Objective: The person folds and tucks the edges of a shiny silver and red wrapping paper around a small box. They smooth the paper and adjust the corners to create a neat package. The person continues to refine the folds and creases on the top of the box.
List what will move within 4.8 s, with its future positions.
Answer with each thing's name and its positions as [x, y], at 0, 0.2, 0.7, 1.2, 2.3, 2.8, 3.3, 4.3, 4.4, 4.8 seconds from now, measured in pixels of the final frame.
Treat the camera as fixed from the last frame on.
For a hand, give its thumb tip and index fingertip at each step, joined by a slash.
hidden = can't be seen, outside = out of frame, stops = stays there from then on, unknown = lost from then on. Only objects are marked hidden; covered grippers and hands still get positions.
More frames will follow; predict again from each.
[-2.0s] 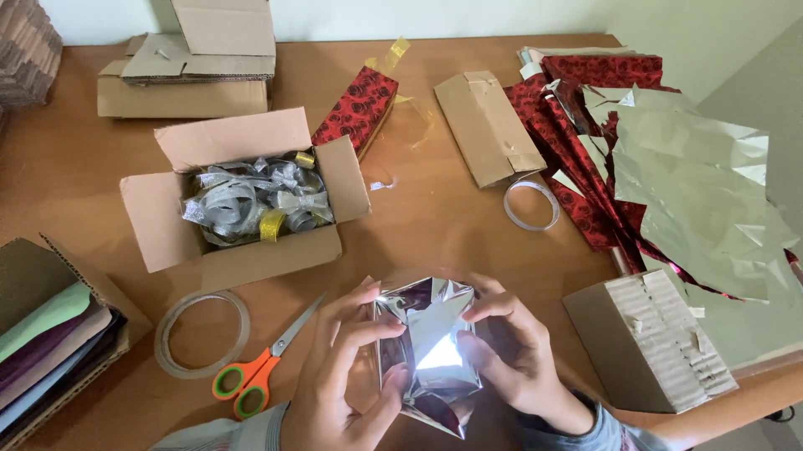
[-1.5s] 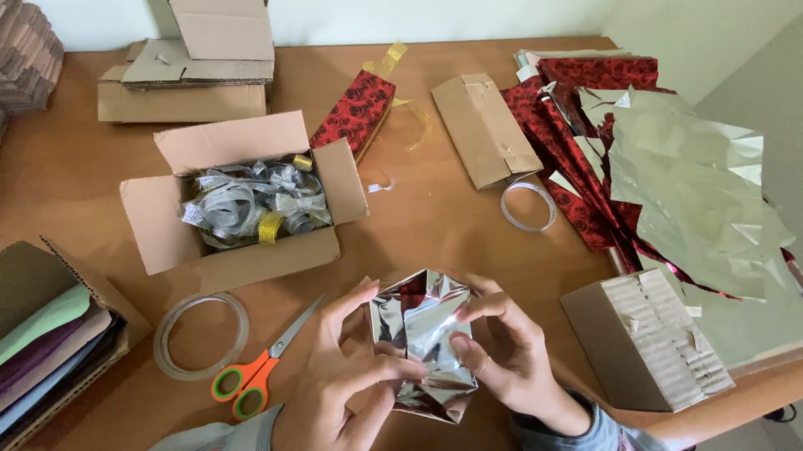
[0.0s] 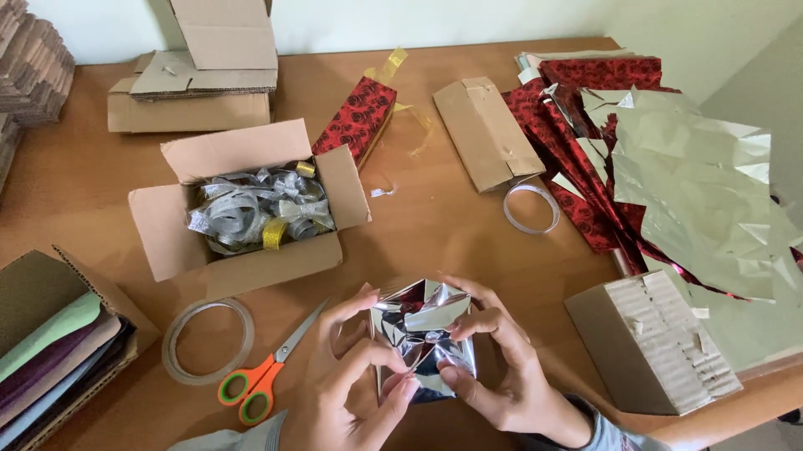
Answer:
left hand: [410, 377]/[402, 375] [411, 373]/[396, 355] [413, 376]/[421, 357] [414, 375]/[427, 370] [414, 374]/[431, 354] [419, 375]/[433, 346] [420, 374]/[431, 343] [415, 372]/[420, 333] stops
right hand: [444, 363]/[455, 342] [445, 361]/[459, 338] [442, 347]/[461, 335] [442, 340]/[461, 330] [451, 342]/[465, 330] [462, 351]/[467, 326] [452, 357]/[455, 331] [461, 363]/[451, 335] stops

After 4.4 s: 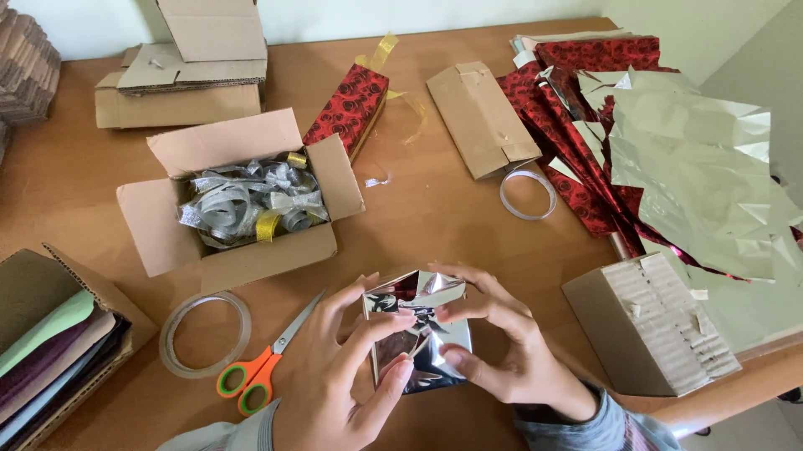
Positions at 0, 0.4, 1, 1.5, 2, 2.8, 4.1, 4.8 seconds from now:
small box wrapped in shiny silver paper: [419, 332] [420, 332] [421, 333] [427, 341] [435, 327] [428, 352] [409, 338] [409, 342]
left hand: [405, 354]/[410, 318] [405, 355]/[409, 319] [409, 364]/[401, 313] [409, 384]/[403, 291] [412, 387]/[397, 293] [393, 397]/[389, 285] [404, 378]/[399, 328] [392, 362]/[394, 339]
right hand: [446, 349]/[440, 318] [451, 349]/[442, 320] [444, 344]/[443, 317] [453, 340]/[450, 320] [466, 320]/[462, 295] [436, 320]/[428, 286] [432, 376]/[419, 322] [430, 385]/[412, 326]

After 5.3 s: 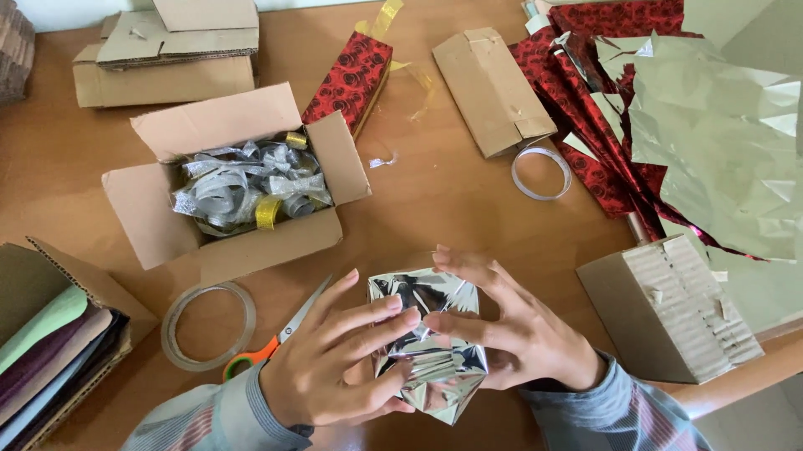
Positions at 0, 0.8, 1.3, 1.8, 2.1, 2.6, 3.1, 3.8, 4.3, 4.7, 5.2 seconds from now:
left hand: [419, 413]/[400, 372] [426, 398]/[410, 381] [424, 372]/[406, 378] [390, 387]/[396, 361] [389, 346]/[391, 324] [391, 345]/[394, 318] [393, 345]/[397, 308] [397, 352]/[406, 311] [403, 356]/[409, 316] [406, 356]/[414, 312] [413, 357]/[414, 313]
right hand: [447, 387]/[431, 324] [451, 384]/[434, 317] [459, 382]/[434, 319] [466, 390]/[435, 322] [457, 386]/[434, 323] [458, 377]/[437, 321] [511, 436]/[467, 304] [477, 337]/[462, 312] [472, 340]/[456, 314] [466, 344]/[448, 308] [474, 341]/[465, 321]

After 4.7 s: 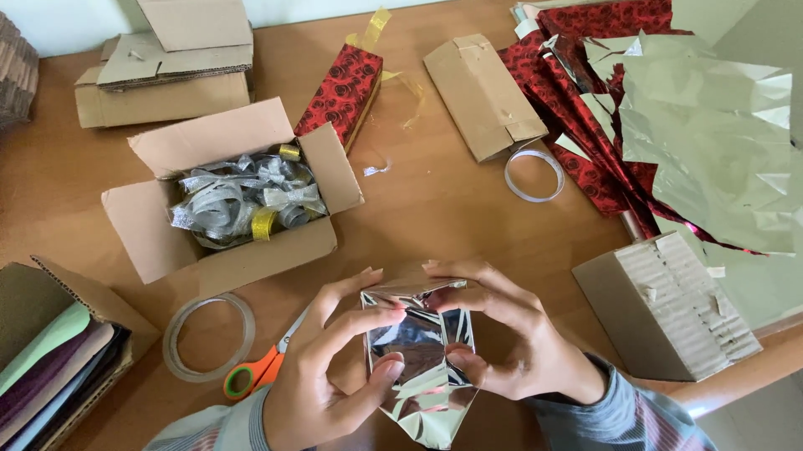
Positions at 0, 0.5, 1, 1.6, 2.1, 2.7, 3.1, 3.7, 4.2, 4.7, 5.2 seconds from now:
left hand: [395, 358]/[400, 315] [401, 358]/[401, 316] [404, 367]/[404, 317] [412, 375]/[396, 317] [414, 379]/[396, 318] [409, 375]/[400, 314] [417, 438]/[403, 390] [419, 397]/[414, 395] [415, 393]/[406, 384] [400, 403]/[376, 385] [388, 382]/[368, 374]
right hand: [452, 344]/[434, 309] [459, 341]/[449, 321] [440, 352]/[427, 328] [436, 353]/[439, 313] [438, 352]/[440, 313] [438, 357]/[434, 316] [435, 354]/[434, 315] [434, 354]/[433, 315] [433, 357]/[433, 314] [433, 353]/[429, 313] [429, 346]/[434, 300]

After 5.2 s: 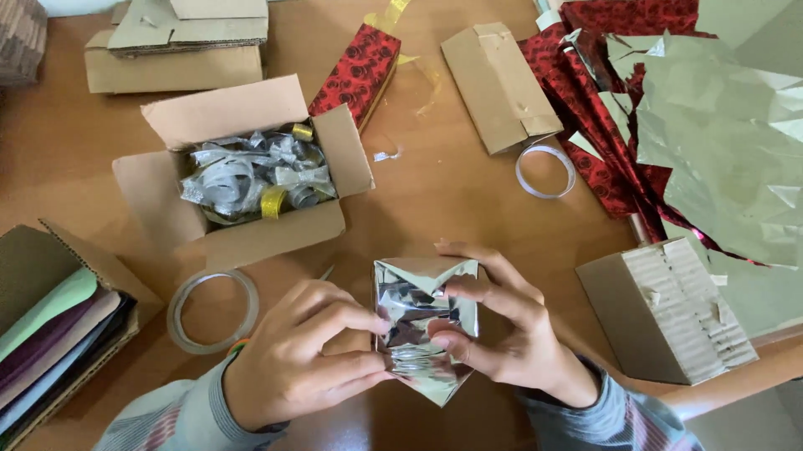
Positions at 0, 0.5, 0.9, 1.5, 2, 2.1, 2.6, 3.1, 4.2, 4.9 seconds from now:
small box wrapped in shiny silver paper: [425, 324] [424, 299] [427, 300] [422, 295] stops
left hand: [396, 369]/[376, 360] [384, 352]/[366, 347] [394, 355]/[383, 355] [398, 367]/[395, 317] [379, 315]/[383, 290] [383, 314]/[388, 291] [384, 310]/[398, 289] [380, 308]/[398, 281] [394, 303]/[408, 274] [402, 308]/[410, 275]
right hand: [438, 337]/[446, 292] [440, 324]/[443, 288] [451, 326]/[444, 295] [470, 299]/[463, 274] [463, 295]/[456, 271] [463, 295]/[456, 270] [451, 294]/[443, 270] [447, 303]/[441, 261] [444, 322]/[437, 251] [451, 313]/[443, 258]

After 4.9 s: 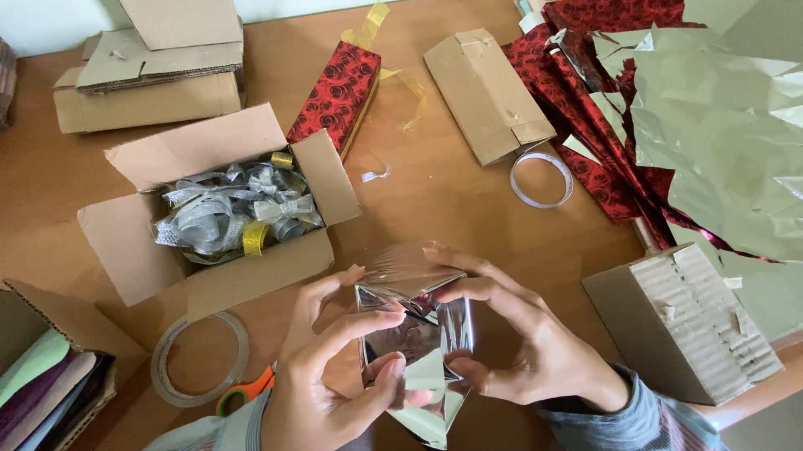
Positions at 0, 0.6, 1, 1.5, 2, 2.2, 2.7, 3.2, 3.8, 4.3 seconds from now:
left hand: [393, 356]/[399, 322] [403, 359]/[403, 314] [405, 359]/[404, 309] [407, 363]/[404, 310] [373, 348]/[386, 309] [392, 441]/[389, 369] [394, 401]/[391, 384] [392, 389]/[393, 378] [398, 375]/[392, 335] [400, 363]/[359, 274]
right hand: [447, 360]/[434, 301] [445, 373]/[433, 296] [458, 359]/[430, 338] [438, 350]/[425, 321] [440, 348]/[428, 319] [440, 347]/[427, 318] [439, 345]/[424, 318] [436, 351]/[424, 318] [440, 350]/[426, 319] [455, 358]/[426, 324]

